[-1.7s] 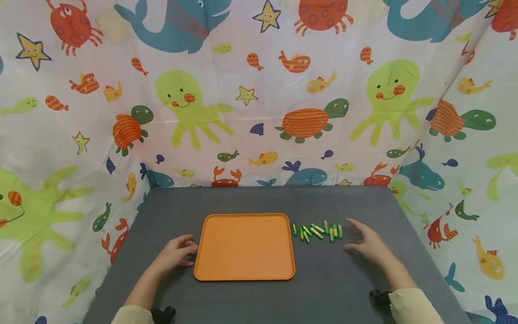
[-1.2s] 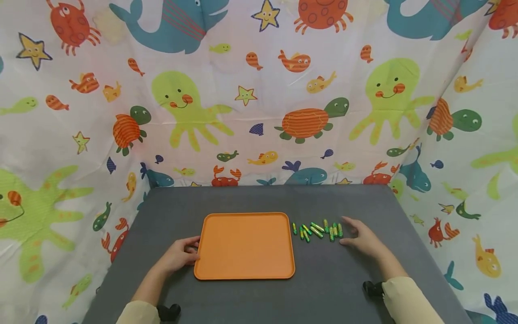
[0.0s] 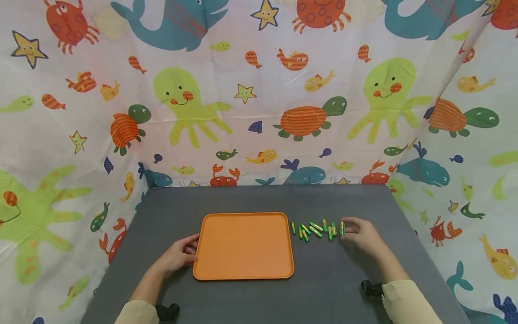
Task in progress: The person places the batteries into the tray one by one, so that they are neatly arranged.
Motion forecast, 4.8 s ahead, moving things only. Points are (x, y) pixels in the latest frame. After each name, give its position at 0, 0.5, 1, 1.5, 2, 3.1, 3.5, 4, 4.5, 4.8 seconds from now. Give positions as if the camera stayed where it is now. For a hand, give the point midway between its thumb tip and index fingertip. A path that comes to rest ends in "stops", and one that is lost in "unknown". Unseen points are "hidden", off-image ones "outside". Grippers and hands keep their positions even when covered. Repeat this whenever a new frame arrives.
green and gold battery: (342, 229) (333, 220) (318, 215) (300, 215) (287, 216) (254, 222) (243, 224) (234, 229) (230, 235) (228, 236)
right hand: (342, 227) (332, 219) (318, 215) (300, 215) (286, 216) (254, 222) (243, 223) (235, 228) (231, 235) (229, 236)

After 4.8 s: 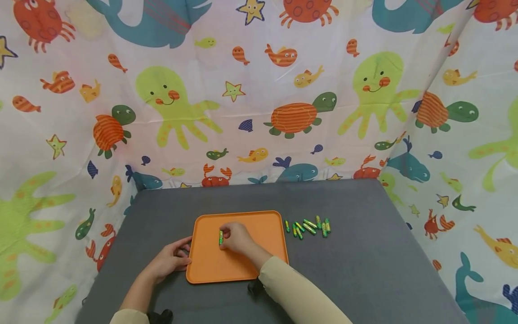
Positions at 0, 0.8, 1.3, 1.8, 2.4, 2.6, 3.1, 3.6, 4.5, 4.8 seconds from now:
right hand: (222, 237) (223, 234) (226, 231) (231, 221) (249, 218) (255, 217) (268, 211) (282, 208) (310, 209) (321, 212)

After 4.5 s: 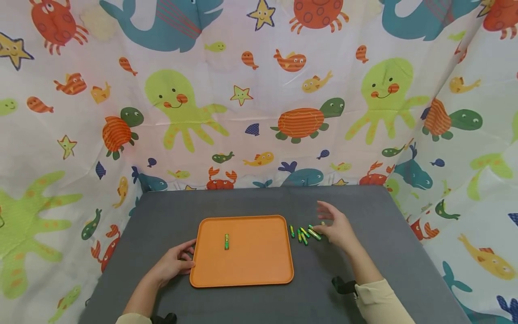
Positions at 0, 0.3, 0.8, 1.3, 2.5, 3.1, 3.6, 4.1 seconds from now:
green and gold battery: (333, 231) (333, 231) (333, 231) (333, 231) (338, 225) (329, 219) (318, 217) (309, 215)
right hand: (316, 213) (327, 217) (334, 225) (334, 230) (336, 223) (327, 218) (316, 216) (307, 214)

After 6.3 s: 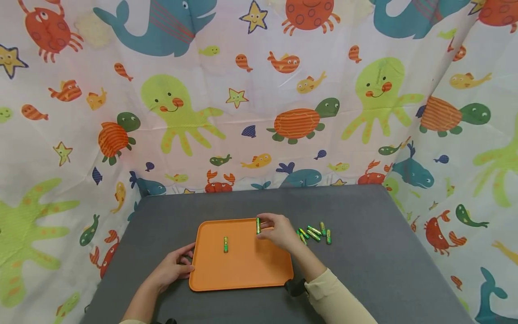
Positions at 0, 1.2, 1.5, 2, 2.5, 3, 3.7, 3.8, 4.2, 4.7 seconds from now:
green and gold battery: (258, 226) (236, 237) (234, 239) (230, 242) stops
right hand: (258, 225) (237, 237) (235, 238) (231, 242) (231, 242) (234, 239) (240, 224) (244, 222) (254, 218) (268, 217)

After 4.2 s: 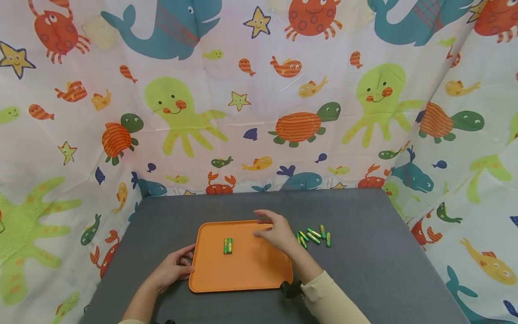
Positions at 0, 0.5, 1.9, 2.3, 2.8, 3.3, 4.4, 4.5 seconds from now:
right hand: (255, 221) (269, 220) (303, 221) (315, 224) (328, 231) (330, 239) stops

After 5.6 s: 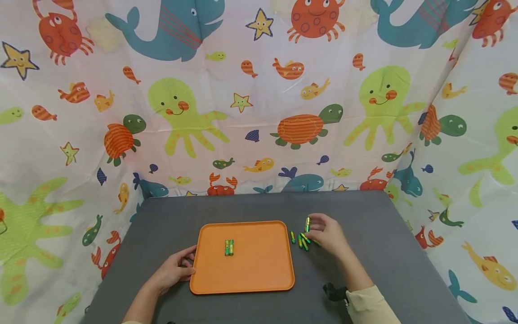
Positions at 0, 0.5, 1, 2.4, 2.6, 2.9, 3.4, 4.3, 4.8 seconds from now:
green and gold battery: (308, 224) (289, 223) (273, 229) (241, 244) (238, 245) stops
right hand: (308, 224) (290, 223) (274, 228) (242, 243) (239, 244) (238, 244) (239, 244) (251, 231) (272, 229)

